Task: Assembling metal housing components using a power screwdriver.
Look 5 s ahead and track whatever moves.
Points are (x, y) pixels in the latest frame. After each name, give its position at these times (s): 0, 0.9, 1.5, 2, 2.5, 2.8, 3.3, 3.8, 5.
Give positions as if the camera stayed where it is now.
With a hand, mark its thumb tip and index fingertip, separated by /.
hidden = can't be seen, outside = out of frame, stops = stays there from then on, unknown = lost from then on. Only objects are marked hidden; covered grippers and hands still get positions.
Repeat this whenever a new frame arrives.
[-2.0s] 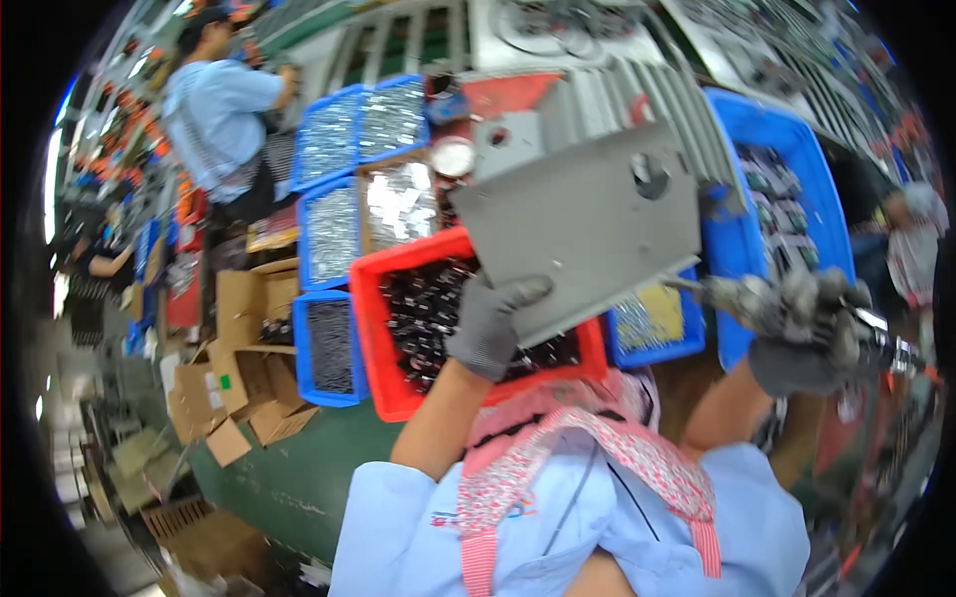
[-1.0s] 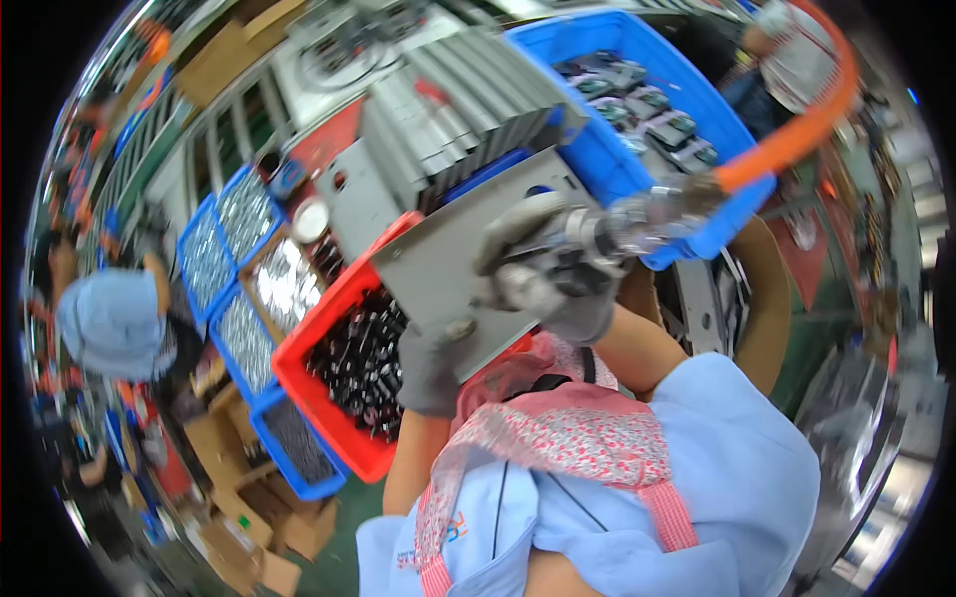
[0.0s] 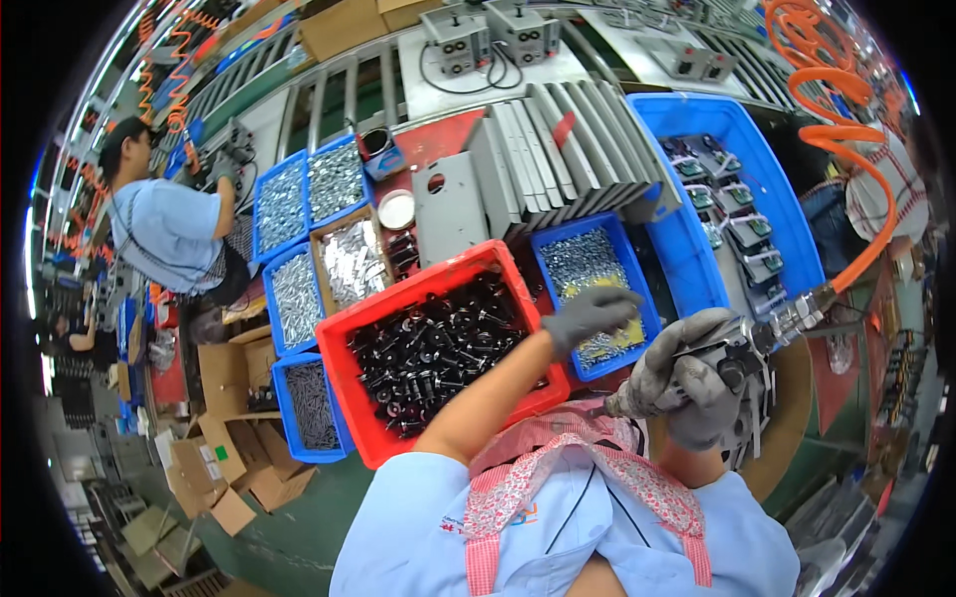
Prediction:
pneumatic screwdriver with orange hose: (702, 373) (654, 336) (607, 327) (603, 345) (606, 339) (594, 337) (586, 331) (593, 338) (607, 334)
gray metal panel with round hole: (450, 206) (438, 178) (527, 333) (547, 335) (544, 342) (517, 343) (503, 336) (507, 337) (522, 335)
black plastic spindle: hidden hidden hidden hidden (421, 325) (435, 346) hidden hidden hidden
left hand: (628, 307)/(635, 302) (462, 188)/(463, 193) (521, 398)/(521, 391) (477, 351)/(473, 340) (434, 339)/(436, 331) (427, 331)/(439, 327) (415, 330)/(457, 320) (437, 345)/(470, 336) (490, 376)/(492, 355)
right hand: (678, 361)/(692, 321) (644, 320)/(650, 304) (587, 316)/(594, 304) (583, 333)/(589, 326) (591, 325)/(594, 318) (580, 315)/(582, 305) (571, 306)/(569, 300) (581, 309)/(581, 304) (596, 312)/(595, 306)

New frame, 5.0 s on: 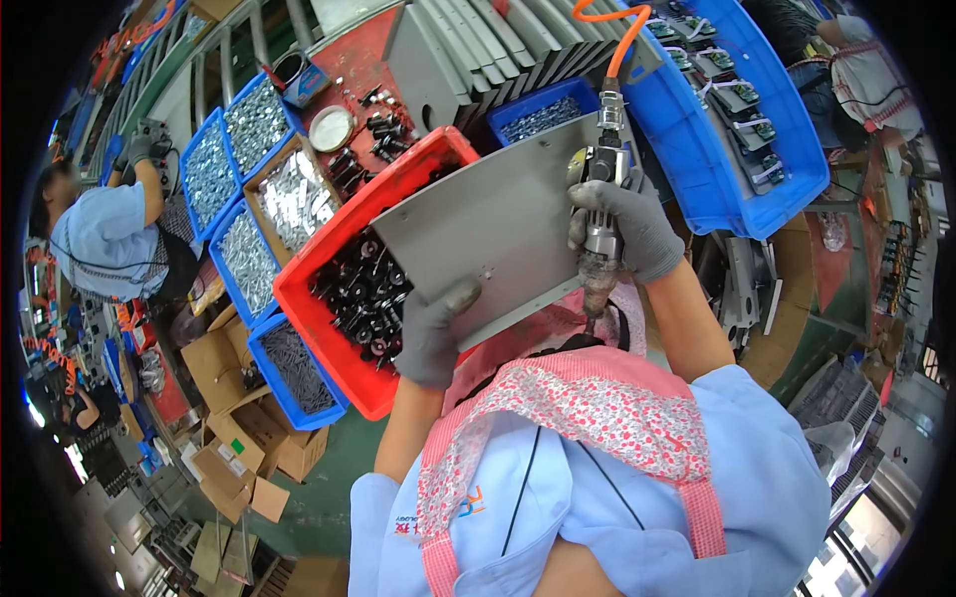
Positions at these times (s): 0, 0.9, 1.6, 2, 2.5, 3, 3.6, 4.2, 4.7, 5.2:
pneumatic screwdriver with orange hose: (602, 216) (626, 121) (595, 133) (652, 141) (599, 225) (586, 258) (610, 227) (760, 359) (757, 310) (691, 294)
gray metal panel with round hole: (496, 234) (435, 226) (432, 229) (446, 224) (477, 226) (481, 227) (546, 189) (783, 324) hidden hidden
left hand: (469, 290)/(466, 264) (398, 314)/(396, 295) (407, 305)/(400, 281) (437, 285)/(424, 263) (475, 286)/(464, 266) (480, 284)/(473, 264) (495, 297)/(480, 271) (735, 313)/(738, 291) (625, 206)/(622, 191) (467, 84)/(421, 82)
right hand: (584, 191)/(580, 183) (607, 109)/(613, 97) (575, 130)/(581, 114) (664, 130)/(642, 93) (596, 233)/(576, 168) (567, 263)/(567, 201) (563, 288)/(573, 235) (731, 385)/(739, 354) (732, 314)/(737, 291) (667, 290)/(673, 270)

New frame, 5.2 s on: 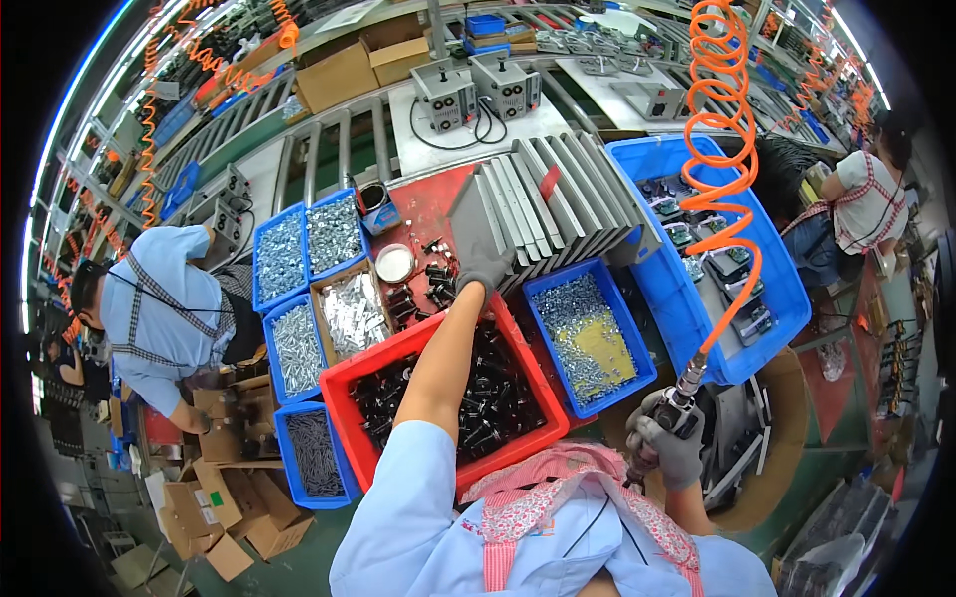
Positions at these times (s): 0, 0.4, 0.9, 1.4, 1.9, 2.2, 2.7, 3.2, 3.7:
pneumatic screwdriver with orange hose: (663, 425) (646, 415) (636, 391) (628, 371) (621, 388) (611, 387) (598, 395) (606, 400) (651, 355)
gray metal panel with round hole: (475, 227) (453, 210) (617, 323) (550, 331) (540, 359) (527, 370) (523, 387) (537, 403) (515, 385)
black plastic spindle: hidden hidden hidden hidden (436, 383) (456, 393) hidden hidden hidden
left hand: (512, 255)/(476, 245) (487, 258)/(451, 236) (585, 439)/(573, 349) (483, 374)/(474, 366) (449, 388)/(434, 380) (464, 388)/(463, 369) (436, 383)/(489, 372) (483, 426)/(500, 403) (457, 427)/(467, 404)
right hand: (644, 423)/(650, 409) (630, 413)/(635, 399) (620, 346)/(593, 338) (619, 346)/(617, 336) (608, 366)/(609, 358) (595, 375)/(596, 363) (578, 388)/(581, 377) (580, 397)/(586, 387) (648, 325)/(638, 319)

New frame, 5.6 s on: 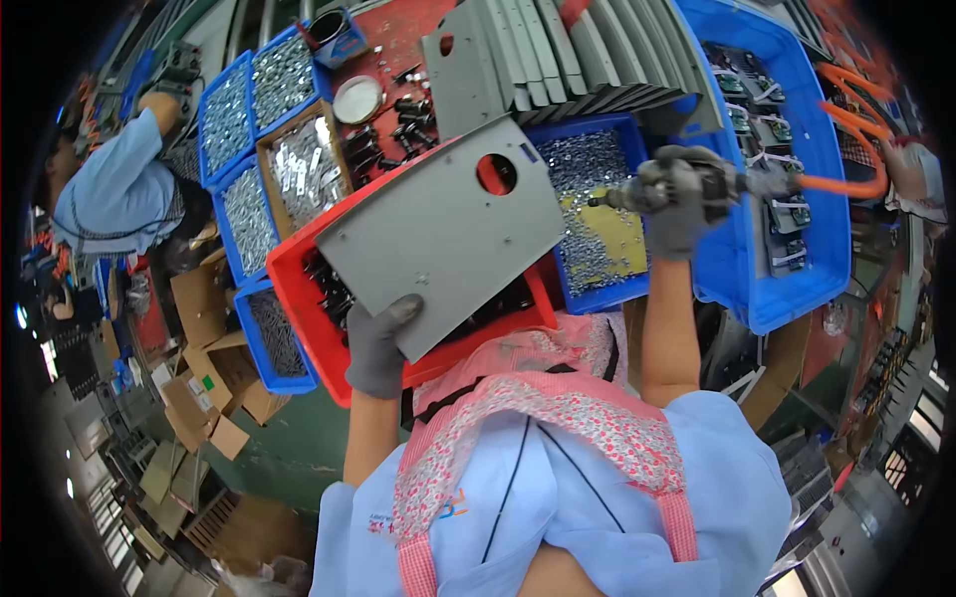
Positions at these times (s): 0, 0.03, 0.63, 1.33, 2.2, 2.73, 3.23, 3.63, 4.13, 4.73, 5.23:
pneumatic screwdriver with orange hose: (680, 190) (687, 199) (638, 354) (674, 443) (679, 367) (670, 288) (656, 309) (616, 282) (586, 244) (621, 283) (646, 309)
gray metal panel with round hole: (444, 236) (447, 235) (522, 272) (654, 295) hidden hidden hidden hidden hidden hidden hidden
gray metal panel with round hole: (462, 75) (462, 75) (462, 75) (462, 75) (456, 67) (456, 64) (452, 93) (507, 237) (518, 222) (563, 228) (576, 248)
left hand: (412, 305)/(408, 269) (417, 305)/(413, 270) (497, 329)/(495, 295) (552, 344)/(559, 317) (492, 105)/(487, 92) (489, 85)/(482, 87) (459, 215)/(453, 211) (488, 317)/(486, 309) (477, 306)/(471, 287) (483, 276)/(476, 236) (385, 227)/(370, 216)
right hand: (672, 165)/(685, 148) (686, 172)/(695, 152) (617, 335)/(650, 293) (617, 479)/(631, 457) (661, 351)/(669, 334) (647, 278)/(659, 257) (641, 285)/(651, 263) (592, 269)/(598, 250) (570, 242)/(576, 228) (611, 274)/(613, 256) (640, 294)/(638, 272)

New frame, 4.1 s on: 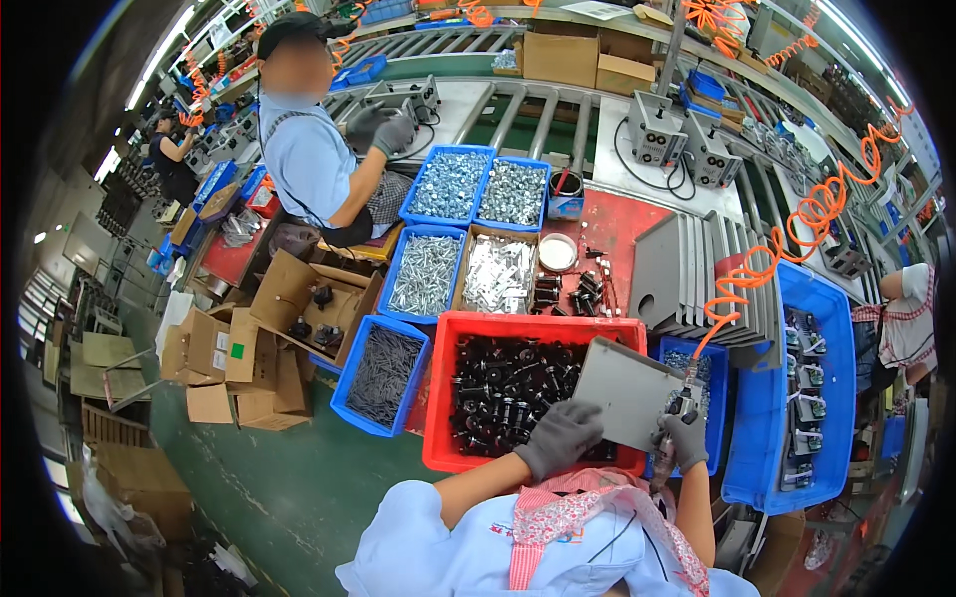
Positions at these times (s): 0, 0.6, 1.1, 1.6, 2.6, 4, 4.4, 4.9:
pneumatic screwdriver with orange hose: (674, 425) (694, 452) (711, 466) (705, 462) (700, 453) (729, 430) (765, 406) (745, 373)
gray metal panel with round hole: (635, 396) (669, 406) (675, 420) (668, 425) (645, 427) (647, 402) (575, 333) (583, 349)
left hand: (594, 438)/(597, 423) (620, 413)/(622, 388) (533, 354)/(525, 340) (545, 387)/(542, 371) (598, 421)/(612, 419) (586, 417)/(592, 405) (532, 383)/(540, 373) (545, 395)/(551, 387)
right hand: (664, 421)/(670, 413) (691, 443)/(694, 433) (711, 454)/(712, 442) (701, 453)/(702, 442) (694, 444)/(692, 434) (729, 414)/(726, 402) (768, 387)/(777, 384) (738, 363)/(750, 354)

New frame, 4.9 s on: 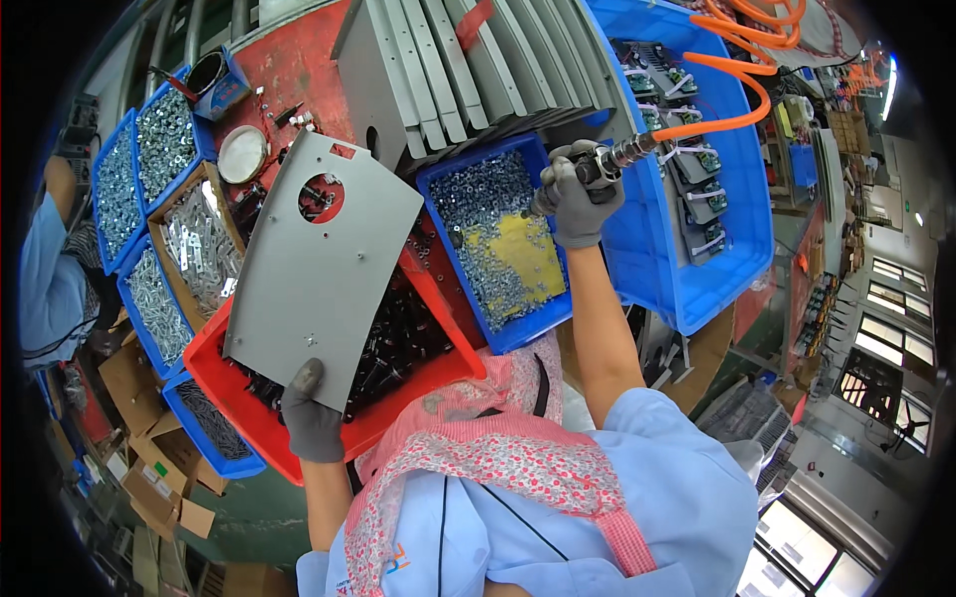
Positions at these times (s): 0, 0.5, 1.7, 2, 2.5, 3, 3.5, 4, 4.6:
pneumatic screwdriver with orange hose: (580, 176) (565, 158) (626, 211) (629, 237) (558, 212) (535, 215) (554, 224) (649, 470) (615, 511)
gray metal panel with round hole: (321, 269) (318, 262) (365, 292) (345, 306) (346, 300) (340, 293) (332, 298) (462, 326) (459, 343)
left hand: (313, 370)/(316, 349) (313, 370)/(311, 340) (359, 380)/(349, 334) (338, 391)/(332, 355) (332, 393)/(337, 358) (334, 385)/(332, 343) (340, 375)/(333, 340) (443, 399)/(436, 351) (450, 412)/(444, 370)
right hand: (561, 163)/(578, 144) (542, 150)/(554, 134) (688, 186)/(674, 176) (677, 207)/(673, 196) (538, 197)/(550, 181) (509, 209)/(518, 195) (536, 218)/(550, 206) (635, 473)/(686, 437) (609, 504)/(651, 491)

